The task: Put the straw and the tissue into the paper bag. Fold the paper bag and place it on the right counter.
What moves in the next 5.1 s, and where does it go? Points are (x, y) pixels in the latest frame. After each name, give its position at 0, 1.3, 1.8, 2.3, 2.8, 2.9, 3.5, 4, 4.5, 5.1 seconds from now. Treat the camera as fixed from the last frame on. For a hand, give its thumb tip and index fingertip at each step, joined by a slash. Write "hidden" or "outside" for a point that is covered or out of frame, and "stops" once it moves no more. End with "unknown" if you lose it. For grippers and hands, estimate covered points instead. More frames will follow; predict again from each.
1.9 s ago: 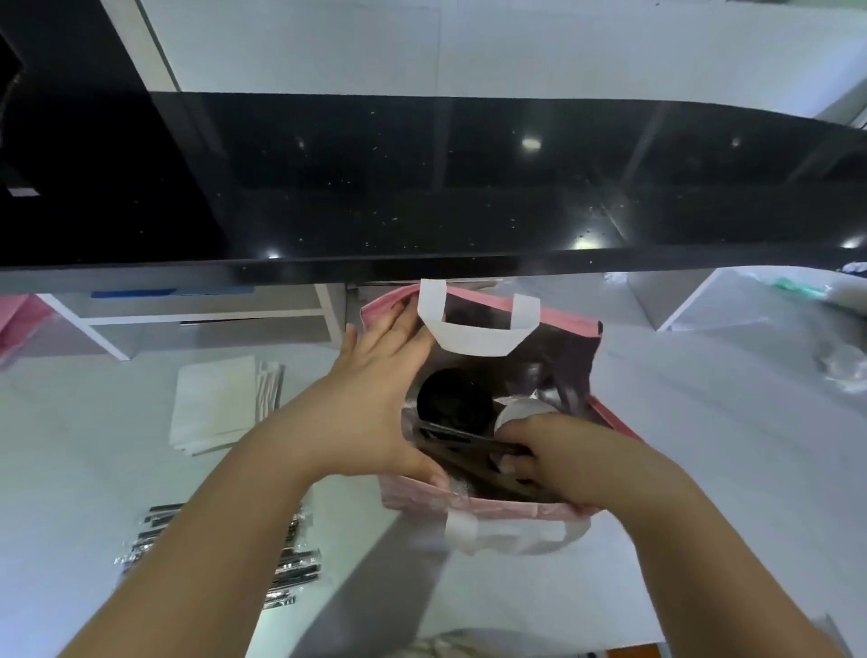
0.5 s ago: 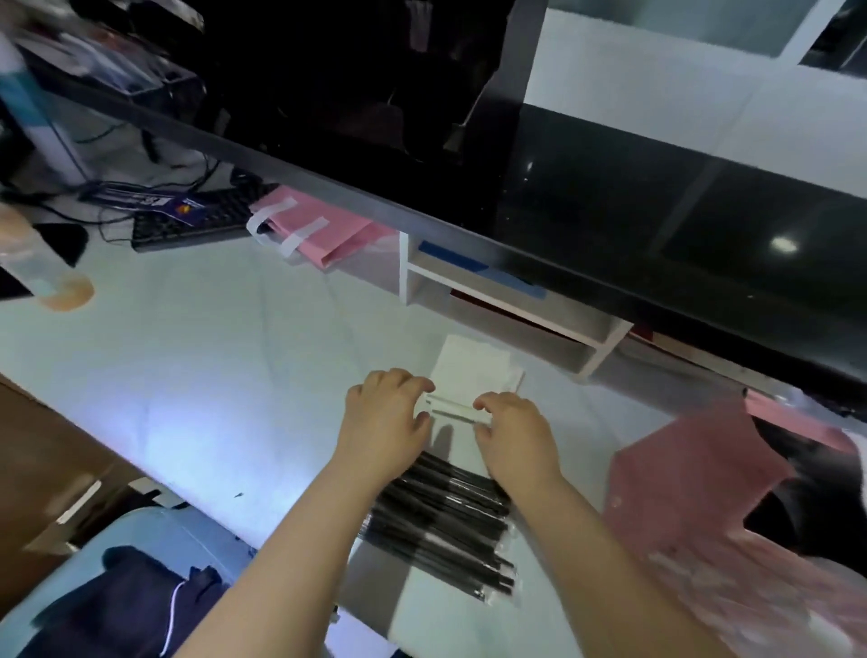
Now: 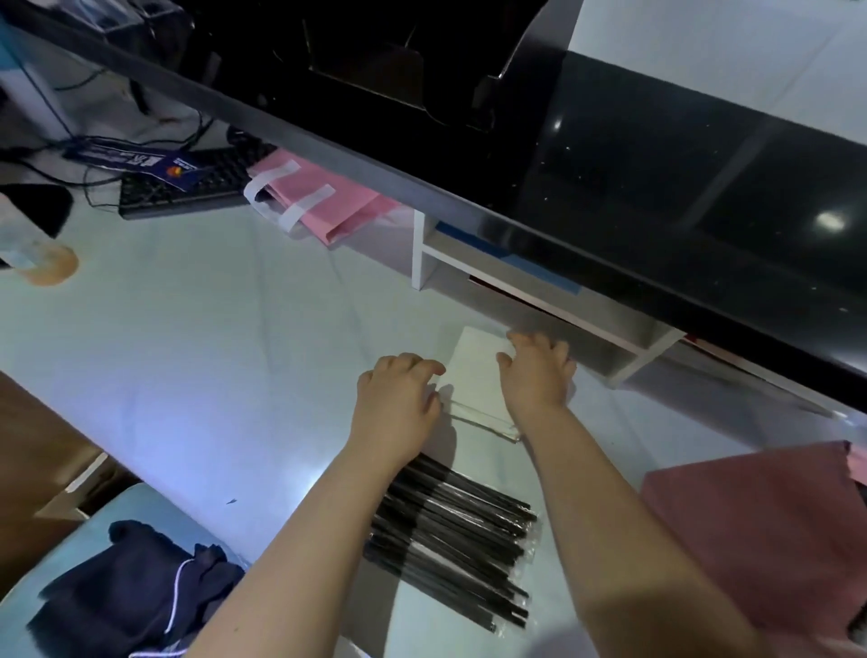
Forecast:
pink cat-print bag with white handles: (765, 543) (765, 543) (765, 543) (761, 572) (768, 574) (775, 576) (796, 598) (801, 605) (759, 579) (742, 554)
white folded tissue: (482, 373) (740, 323) outside outside hidden hidden hidden hidden hidden hidden
left hand: (432, 390)/(440, 365) (584, 334)/(610, 285) outside outside outside outside outside outside outside outside/(836, 551)
right hand: (507, 350)/(510, 333) (830, 340)/(823, 326) outside outside outside outside outside/(794, 568) outside outside outside

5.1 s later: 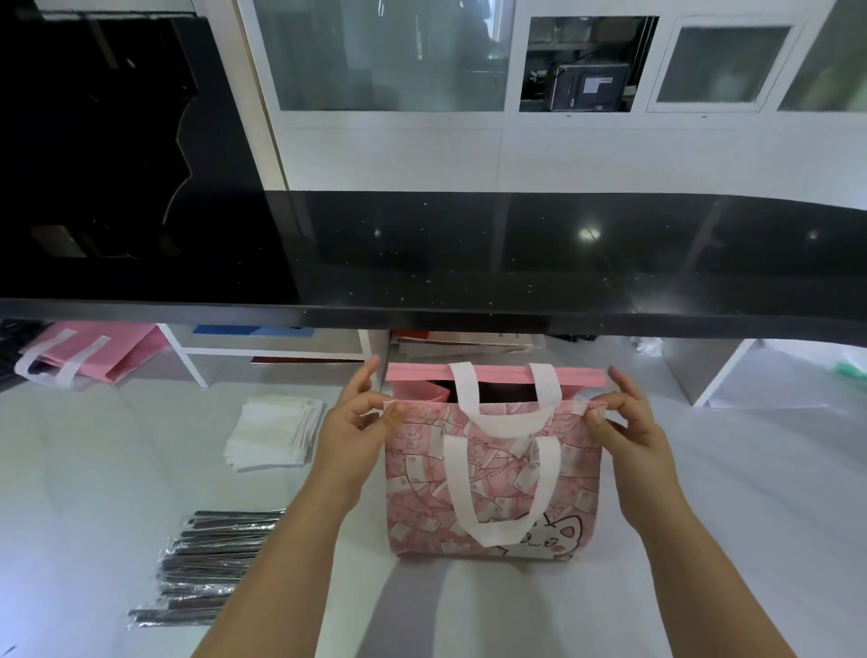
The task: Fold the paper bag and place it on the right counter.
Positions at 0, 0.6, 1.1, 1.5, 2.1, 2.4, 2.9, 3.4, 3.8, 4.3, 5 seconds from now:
pink cat-print bag with white handles: (493, 465) (491, 463) (491, 469) (493, 471) (490, 472) (494, 480) (489, 486) (488, 488) (491, 484) (491, 456) (487, 445)
left hand: (408, 400)/(409, 408) (407, 386)/(391, 387) (399, 400)/(409, 392) (404, 401)/(407, 397) (414, 394)/(413, 390) (489, 392)/(487, 366) (481, 405)/(476, 397) (444, 406)/(436, 395) (417, 404)/(420, 403) (429, 387)/(433, 368) (407, 464)/(402, 442)
right hand: (585, 406)/(582, 418) (581, 398)/(584, 390) (595, 420)/(584, 402) (597, 419)/(581, 410) (580, 400)/(566, 401) (514, 395)/(505, 373) (521, 413)/(517, 400) (542, 425)/(541, 399) (576, 420)/(563, 396) (577, 392)/(569, 377) (568, 471)/(577, 443)

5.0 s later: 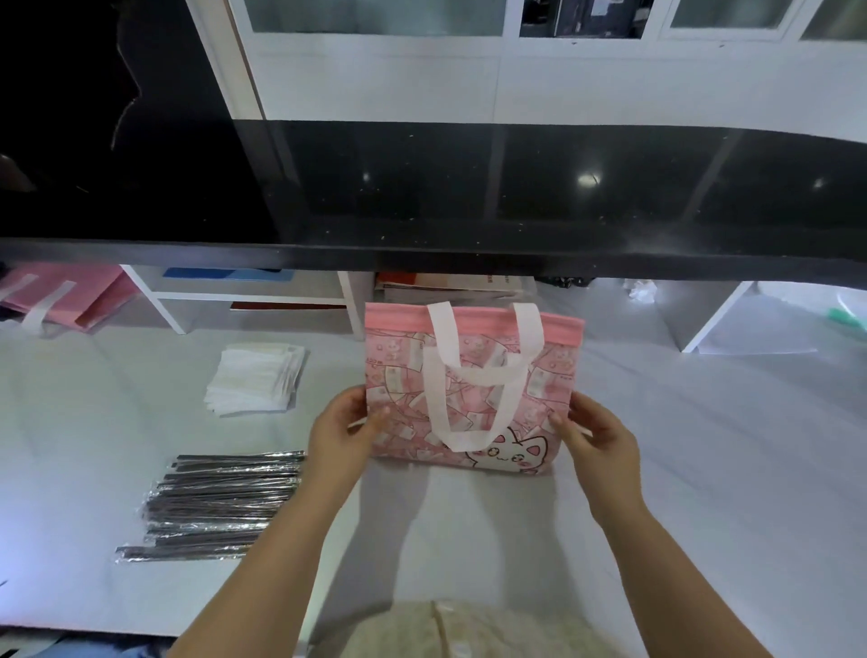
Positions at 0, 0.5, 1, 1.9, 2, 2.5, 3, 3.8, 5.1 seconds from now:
pink cat-print bag with white handles: (470, 389) (468, 389) (590, 370) hidden hidden hidden hidden hidden hidden
left hand: (388, 409)/(383, 387) (381, 418)/(381, 413) (484, 360)/(484, 353) unknown
right hand: (551, 414)/(562, 386) (544, 437)/(545, 428) (687, 452)/(699, 433) unknown

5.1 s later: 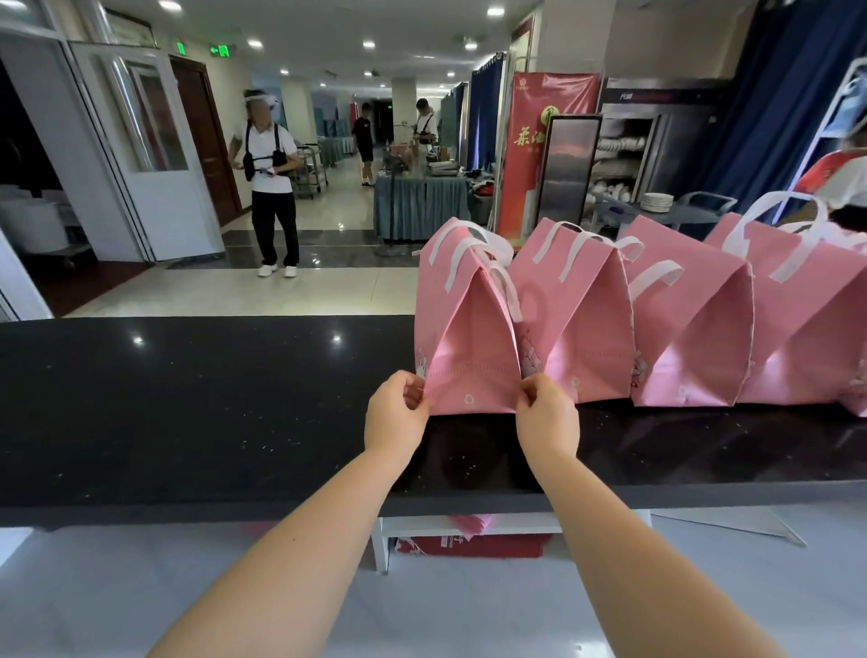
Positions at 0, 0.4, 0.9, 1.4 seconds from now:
left hand: (432, 397)/(427, 392) (437, 391)/(431, 375) (442, 347)/(438, 347) (432, 395)/(422, 396)
right hand: (528, 395)/(522, 389) (525, 384)/(526, 376) (524, 350)/(519, 357) (529, 393)/(521, 385)

